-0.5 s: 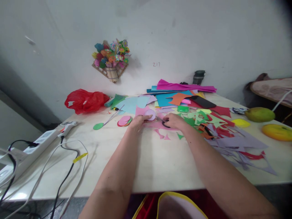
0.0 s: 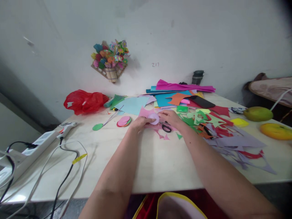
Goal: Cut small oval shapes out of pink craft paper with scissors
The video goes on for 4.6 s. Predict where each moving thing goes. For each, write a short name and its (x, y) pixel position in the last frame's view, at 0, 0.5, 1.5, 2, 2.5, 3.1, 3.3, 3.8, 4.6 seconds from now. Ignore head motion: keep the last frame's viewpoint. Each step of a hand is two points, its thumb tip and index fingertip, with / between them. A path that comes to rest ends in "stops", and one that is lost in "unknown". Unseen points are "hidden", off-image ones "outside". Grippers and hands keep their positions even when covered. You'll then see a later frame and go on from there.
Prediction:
black-handled scissors: (165, 127) (165, 127) (160, 122) (160, 121) (164, 117) (162, 117) (161, 119) stops
pink paper piece with lilac oval template: (151, 116) (154, 115) (145, 109) (143, 109) (143, 109) (145, 107) (145, 108) stops
left hand: (155, 120)/(154, 121) (158, 120)/(155, 121) (149, 112)/(148, 112) (147, 111)/(147, 111) (148, 111)/(147, 112) (150, 111)/(150, 111) (150, 112)/(150, 111) stops
right hand: (159, 115)/(158, 117) (158, 115)/(160, 116) (165, 127)/(161, 122) (167, 124)/(164, 119) (168, 119)/(166, 117) (158, 116)/(160, 118) (158, 117)/(159, 121) (156, 118)/(159, 122) (155, 118)/(159, 122)

